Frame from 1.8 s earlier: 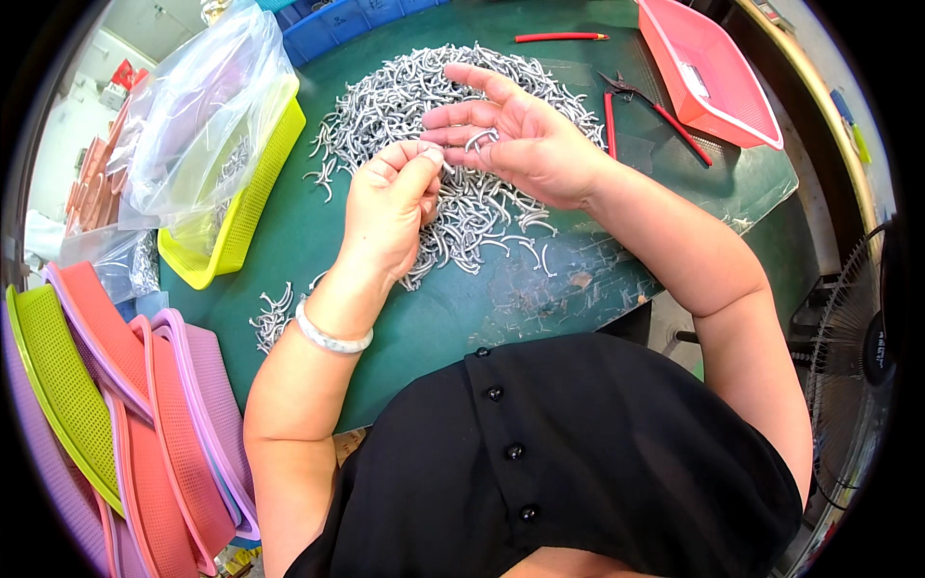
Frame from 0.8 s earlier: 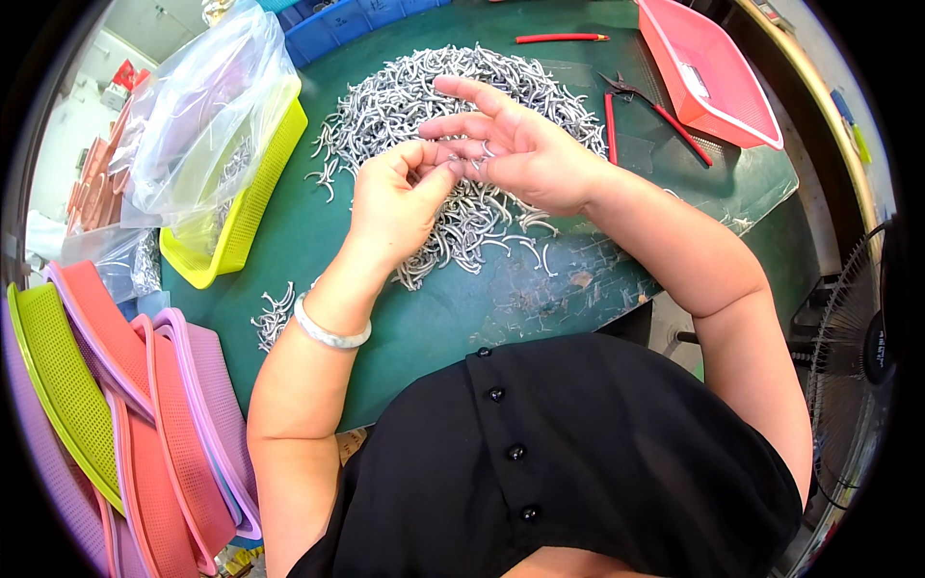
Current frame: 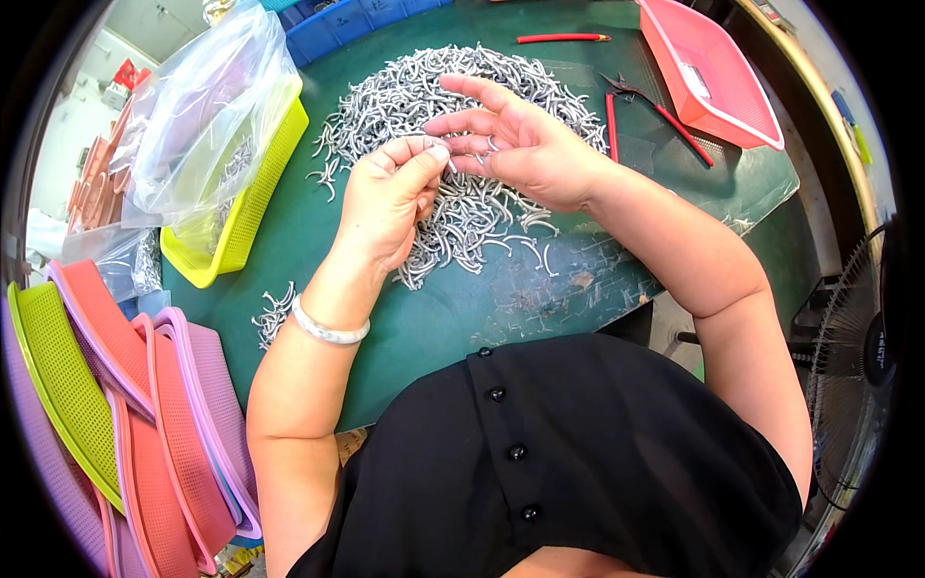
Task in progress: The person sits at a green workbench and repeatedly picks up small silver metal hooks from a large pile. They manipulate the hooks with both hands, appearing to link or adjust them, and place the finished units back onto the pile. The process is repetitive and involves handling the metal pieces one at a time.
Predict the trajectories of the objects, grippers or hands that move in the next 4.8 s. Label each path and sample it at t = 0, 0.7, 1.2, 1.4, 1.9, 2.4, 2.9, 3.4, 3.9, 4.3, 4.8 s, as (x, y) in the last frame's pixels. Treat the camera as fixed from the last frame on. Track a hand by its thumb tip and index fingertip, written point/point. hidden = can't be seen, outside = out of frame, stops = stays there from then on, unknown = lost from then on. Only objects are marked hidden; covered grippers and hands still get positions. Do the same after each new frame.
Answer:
small curved silver metal hook: (448, 160) (477, 168) (470, 161) (453, 154) (447, 161) (472, 162) (468, 154) (462, 152) (460, 154) (459, 155) (433, 139)
left hand: (441, 148)/(441, 158) (471, 162)/(473, 165) (461, 159)/(463, 164) (450, 155)/(451, 159) (429, 153)/(434, 154) (468, 158)/(471, 172) (466, 161)/(471, 160) (462, 159)/(465, 156) (465, 162)/(462, 158) (464, 166)/(461, 163) (434, 137)/(428, 138)
right hand: (471, 163)/(442, 85) (486, 164)/(439, 75) (480, 144)/(451, 71) (483, 136)/(451, 74) (475, 150)/(445, 77) (475, 169)/(434, 82) (495, 156)/(450, 57) (493, 159)/(448, 67) (494, 162)/(446, 70) (491, 163)/(444, 72) (479, 146)/(450, 73)

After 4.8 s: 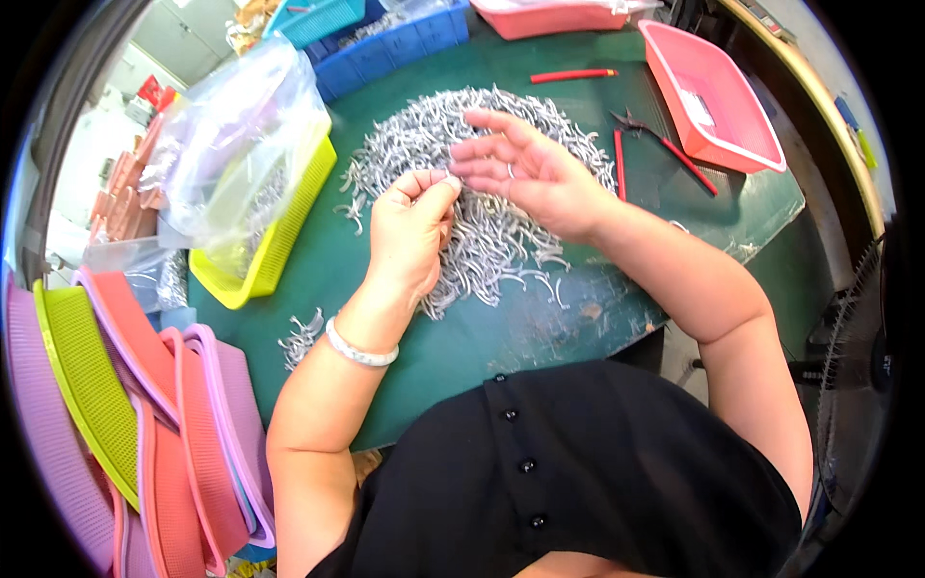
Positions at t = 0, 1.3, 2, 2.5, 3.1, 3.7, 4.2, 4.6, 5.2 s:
small curved silver metal hook: (510, 171) (496, 191) (462, 187) (464, 188) (466, 191) (472, 198) (480, 201) (486, 200) (478, 194)
left hand: (455, 178)/(449, 179) (495, 194)/(493, 205) (459, 192)/(465, 195) (461, 192)/(466, 191) (458, 193)/(464, 186) (468, 207)/(469, 194) (472, 207)/(473, 193) (477, 209)/(474, 202) (476, 205)/(472, 202)
right hand: (496, 187)/(469, 117) (509, 217)/(481, 102) (509, 214)/(466, 115) (488, 209)/(462, 125) (490, 205)/(464, 130) (488, 202)/(464, 132) (489, 204)/(460, 135) stops

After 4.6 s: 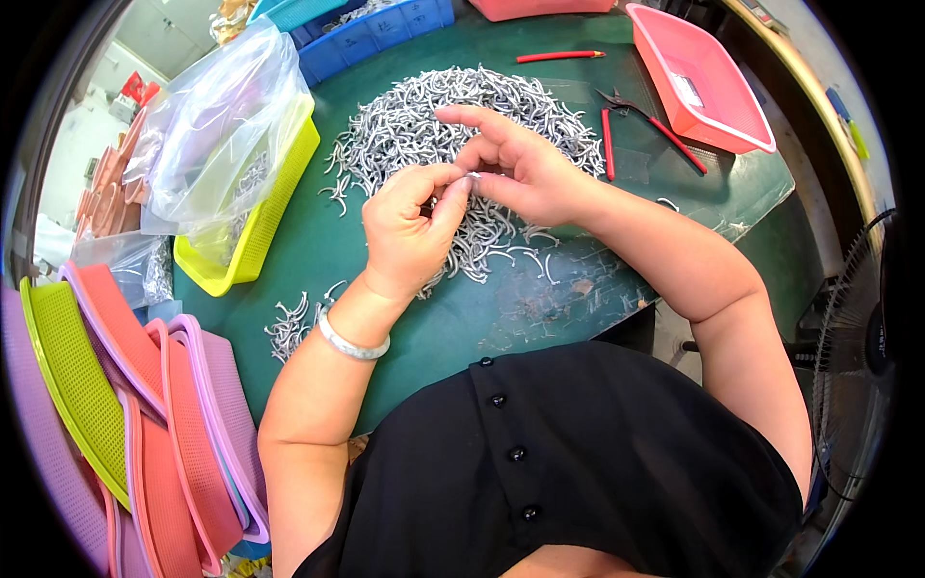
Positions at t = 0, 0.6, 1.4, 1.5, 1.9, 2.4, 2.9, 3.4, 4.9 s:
small curved silver metal hook: (473, 176) (465, 171) (442, 215) (444, 224) (450, 227) (453, 233) (456, 238) stops
left hand: (464, 186)/(460, 178) (462, 181)/(458, 178) (444, 222)/(438, 226) (450, 235)/(443, 238) (437, 231)/(447, 230) (438, 233)/(448, 238) (442, 234)/(453, 242) (443, 239)/(455, 247) (449, 246)/(452, 239)
right hand: (478, 185)/(440, 115) (476, 185)/(442, 117) (466, 200)/(429, 155) (465, 215)/(423, 169) (468, 220)/(423, 170) (467, 225)/(423, 171) (467, 231)/(422, 177) (466, 232)/(420, 184) (465, 236)/(418, 173)

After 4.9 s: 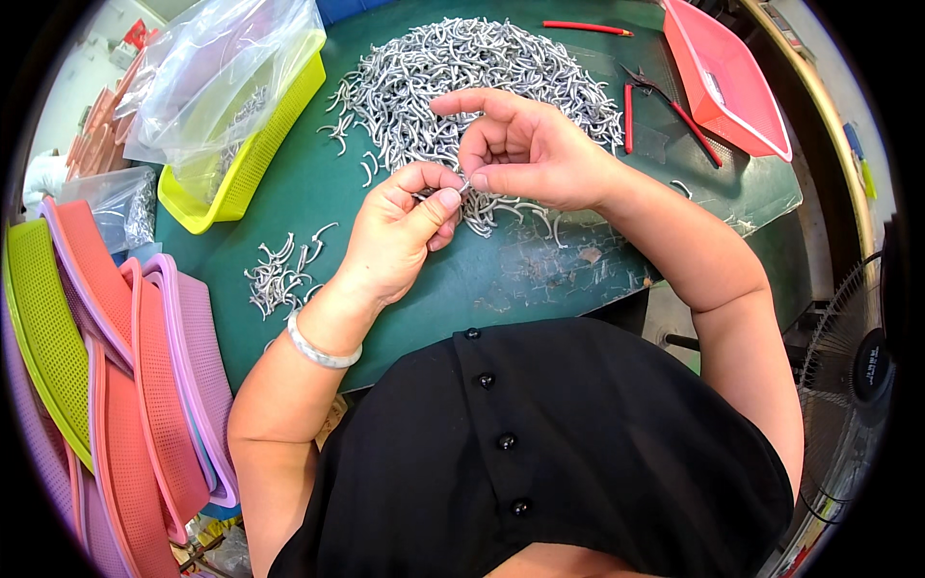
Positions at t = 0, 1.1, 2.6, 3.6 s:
small curved silver metal hook: (465, 186) (468, 187) (447, 174) (453, 182)
left hand: (456, 193)/(459, 187) (462, 194)/(463, 194) (436, 176)/(434, 168) (452, 185)/(455, 178)

